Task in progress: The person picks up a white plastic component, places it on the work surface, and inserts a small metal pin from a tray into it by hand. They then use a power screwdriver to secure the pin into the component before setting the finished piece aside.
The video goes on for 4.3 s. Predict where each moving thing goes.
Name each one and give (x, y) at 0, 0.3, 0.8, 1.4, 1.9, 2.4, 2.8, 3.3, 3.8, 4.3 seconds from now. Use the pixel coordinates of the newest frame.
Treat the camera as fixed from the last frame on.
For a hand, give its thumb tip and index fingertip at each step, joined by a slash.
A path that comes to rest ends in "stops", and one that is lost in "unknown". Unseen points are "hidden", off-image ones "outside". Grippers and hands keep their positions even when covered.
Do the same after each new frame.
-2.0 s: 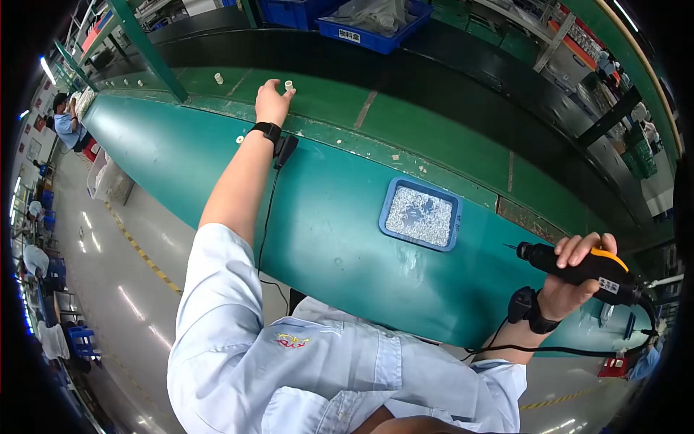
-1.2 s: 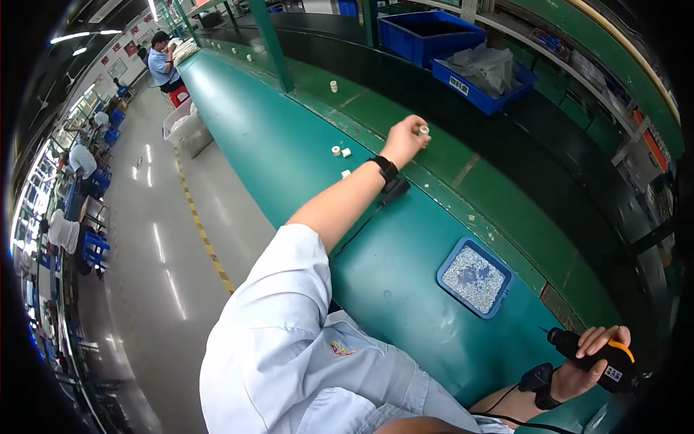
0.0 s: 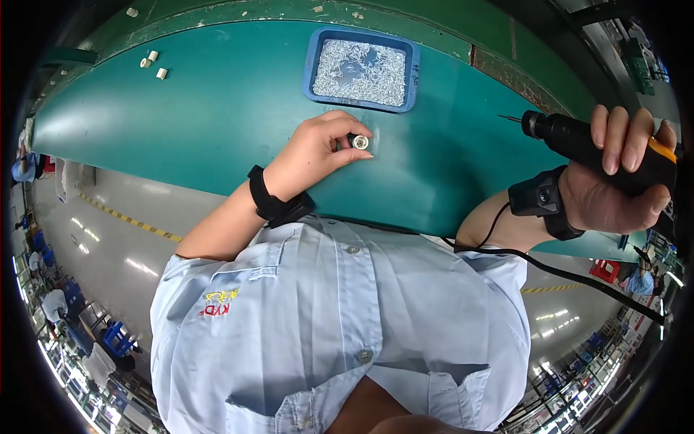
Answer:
black and orange power screwdriver: (602, 150) (600, 143) (612, 158) (611, 152) (584, 136) (574, 116) (569, 131) (557, 121) (558, 149) (538, 191)
left hand: (364, 158)/(369, 135) (366, 158)/(367, 138) (389, 98)/(394, 87) (384, 69)/(381, 64) (374, 71)/(376, 66) (374, 72)/(368, 66) (400, 90)/(398, 80) (408, 115)/(406, 106) (410, 130)/(406, 118) (371, 176)/(377, 135)
right hand: (661, 225)/(664, 124) (661, 221)/(662, 113) (649, 208)/(646, 93) (630, 197)/(625, 76) (609, 159)/(576, 49) (558, 97)/(553, 43) (565, 105)/(565, 73) (569, 95)/(553, 70) (590, 137)/(566, 93) (596, 226)/(569, 136)

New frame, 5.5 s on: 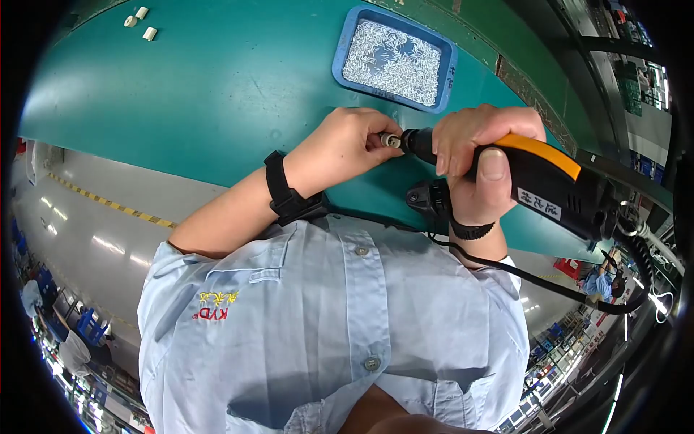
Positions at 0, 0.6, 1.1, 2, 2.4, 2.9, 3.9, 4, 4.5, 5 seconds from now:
black and orange power screwdriver: (515, 174) (549, 205) (542, 179) (553, 159) (547, 167) (558, 194) (525, 235) (520, 225) stops
white cylindrical plastic component: (390, 141) (365, 153) (365, 153) (365, 153) (365, 153) (365, 153) (365, 153) (365, 153) (369, 140) (385, 144)
left hand: (396, 153)/(397, 136) (392, 104)/(396, 81) (405, 72)/(399, 69) (412, 78)/(414, 76) (406, 87)/(397, 79) (403, 71)/(403, 65) (384, 163)/(385, 152) (381, 161)/(387, 145) (372, 153)/(371, 133) (391, 158)/(383, 140)
right hand: (496, 157)/(484, 118) (576, 232)/(568, 171) (559, 162)/(551, 139) (565, 137)/(559, 118) (560, 159)/(551, 129) (575, 196)/(565, 150) (550, 296)/(556, 216) (544, 266)/(544, 192) (554, 255)/(547, 198) (522, 217)/(516, 162)

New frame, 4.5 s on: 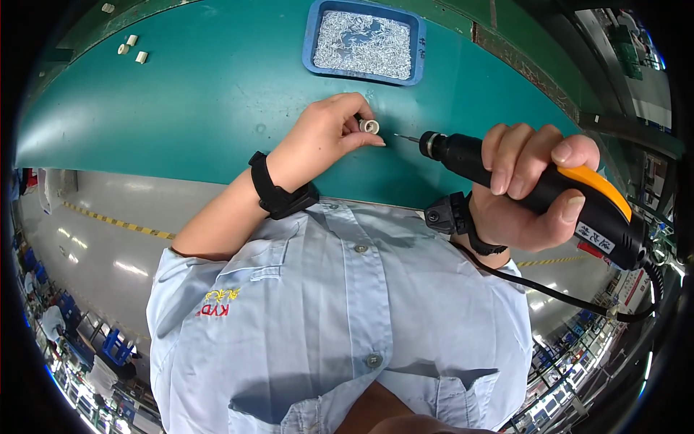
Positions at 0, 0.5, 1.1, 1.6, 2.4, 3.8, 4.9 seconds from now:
black and orange power screwdriver: (537, 187) (541, 180) (566, 165) (617, 196) (602, 183) (606, 189) (606, 220)
white cylindrical plastic component: (370, 127) (386, 129) (416, 132) outside outside stops
white cylindrical plastic component: hidden hidden hidden hidden outside (416, 129) (416, 129)
left hand: (374, 140)/(370, 120) (394, 143)/(384, 125) (426, 147)/(411, 126) (403, 11)/outside outside (416, 35)/(413, 30) (433, 146)/(439, 130)
right hand: (580, 218)/(562, 152) (537, 172)/(520, 115) (550, 147)/(528, 104) (644, 243)/(647, 181) (613, 192)/(607, 156) (616, 199)/(608, 147) (628, 283)/(628, 188)

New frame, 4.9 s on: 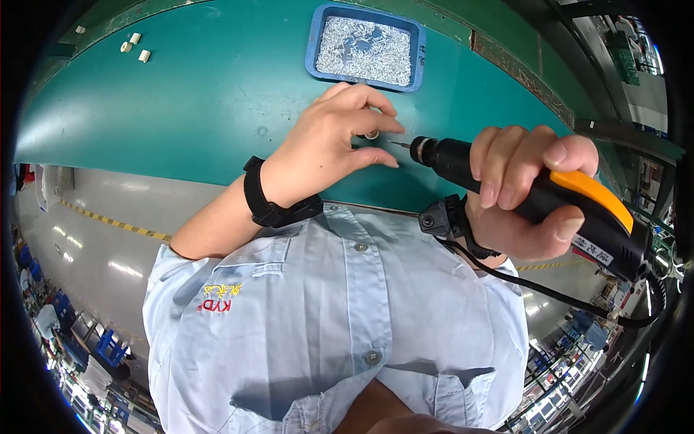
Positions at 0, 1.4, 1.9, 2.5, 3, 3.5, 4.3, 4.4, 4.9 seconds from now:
black and orange power screwdriver: (531, 193) (478, 133) (532, 173) (536, 173) (530, 193) (522, 193) (494, 145) (492, 144) (473, 126)
left hand: (383, 146)/(387, 130) (375, 140)/(379, 120) (371, 58)/(369, 50) (363, 60)/(365, 47) (378, 139)/(375, 132) (380, 143)/(382, 131) (371, 137)/(377, 121) stops
right hand: (572, 262)/(557, 159) (495, 144)/(474, 87) (569, 201)/(553, 128) (579, 216)/(567, 129) (584, 256)/(577, 164) (566, 254)/(547, 154) (486, 138)/(462, 92) (479, 135)/(459, 93) (436, 108)/(429, 81)

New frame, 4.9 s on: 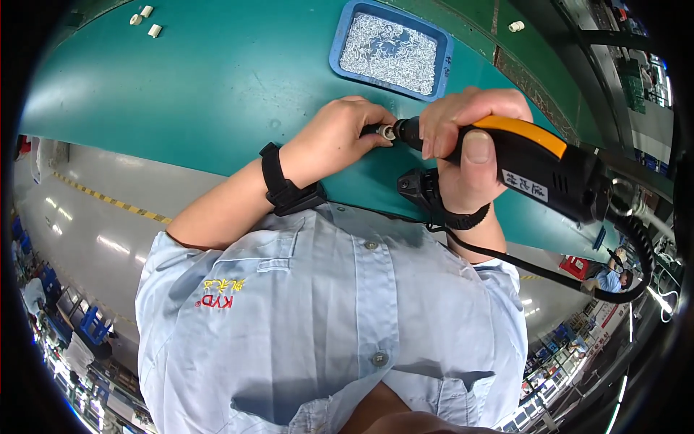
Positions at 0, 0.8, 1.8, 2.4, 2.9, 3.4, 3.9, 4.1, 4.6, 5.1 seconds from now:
black and orange power screwdriver: (504, 157) (545, 203) (551, 208) (553, 214) (555, 211) (546, 234) (530, 239) (528, 231) (526, 221) (520, 195)
white cylindrical plastic component: (387, 132) outside stops
white cylindrical plastic component: hidden outside (382, 136) stops
left hand: (387, 141)/(391, 125) outside (385, 148)/(389, 129) (396, 63)/(390, 56) (390, 55)/(389, 49) (394, 148)/(397, 142) (387, 163)/(390, 154) (388, 163)/(389, 152) (390, 154)/(385, 144) (378, 149)/(386, 132)
right hand: (475, 136)/(463, 102) (562, 220)/(552, 172) (570, 230)/(562, 170) (569, 234)/(563, 177) (570, 228)/(560, 167) (570, 300)/(580, 213) (556, 314)/(564, 226) (563, 292)/(556, 200) (544, 288)/(547, 185) (530, 199)/(514, 130)

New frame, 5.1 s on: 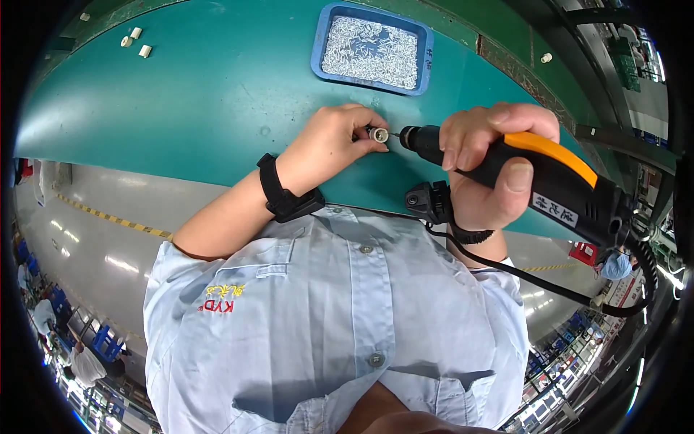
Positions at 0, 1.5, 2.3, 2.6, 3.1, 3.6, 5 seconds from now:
black and orange power screwdriver: (518, 176) (534, 189) (550, 194) (540, 214) (530, 216) (517, 166) (545, 189)
white cylindrical plastic component: (380, 135) (376, 134) (376, 134) (376, 134) (375, 133) (373, 131) outside
left hand: (377, 148)/(383, 130) (379, 64)/(377, 57) (386, 81)/(389, 67) (385, 145)/(388, 137) (385, 156)/(387, 141) (374, 141)/(375, 123) outside
right hand: (528, 177)/(506, 112) (557, 209)/(540, 149) (594, 234)/(579, 153) (582, 281)/(581, 191) (550, 271)/(547, 170) (521, 161)/(498, 102) (569, 210)/(555, 159)

